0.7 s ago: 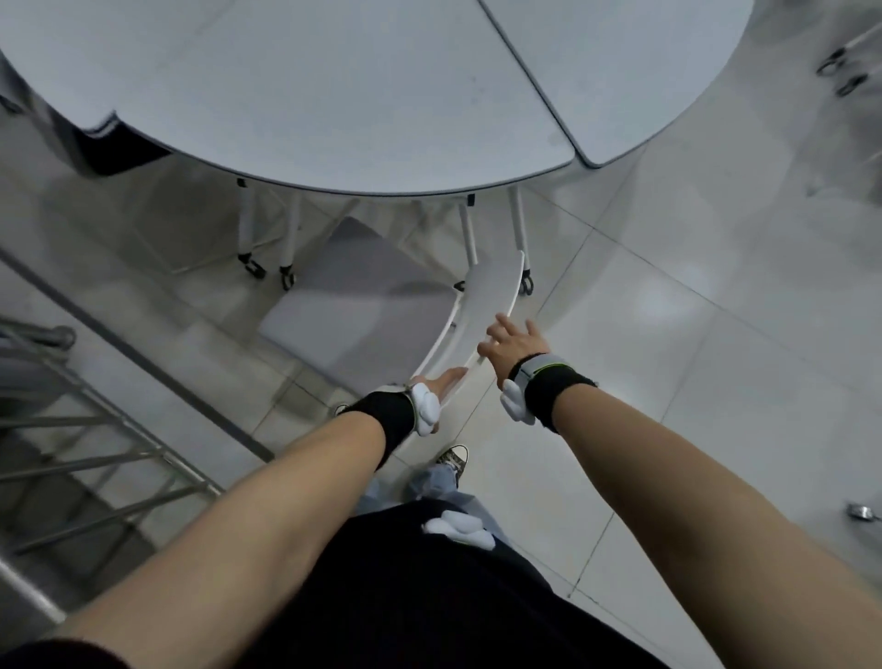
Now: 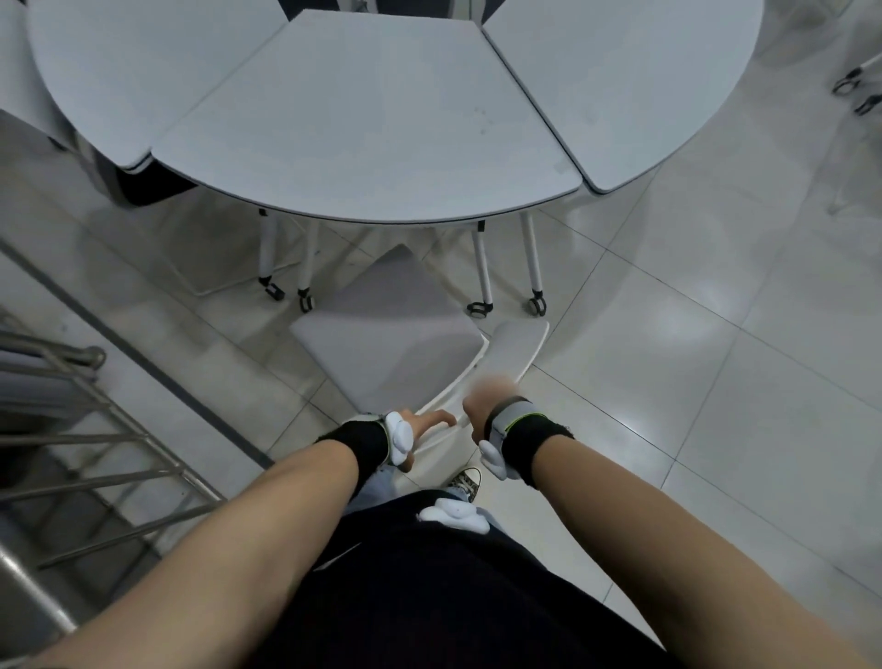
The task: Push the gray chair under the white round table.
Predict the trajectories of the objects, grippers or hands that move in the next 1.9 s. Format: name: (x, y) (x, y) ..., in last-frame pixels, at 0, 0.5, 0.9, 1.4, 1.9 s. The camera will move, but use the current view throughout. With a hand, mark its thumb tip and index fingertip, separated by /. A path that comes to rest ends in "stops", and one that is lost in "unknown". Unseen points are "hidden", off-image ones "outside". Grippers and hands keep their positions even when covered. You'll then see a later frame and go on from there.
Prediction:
gray chair with white backrest: (416, 352) (383, 310) (352, 291) (360, 244) (354, 227)
left hand: (406, 465)/(450, 418) (348, 387)/(378, 371) (295, 331)/(299, 323) (302, 268)/(299, 266) (288, 240)/(289, 246)
right hand: (483, 426)/(487, 420) (440, 372)/(440, 364) (437, 326)/(437, 326) (439, 243)/(439, 251) (426, 225)/(427, 228)

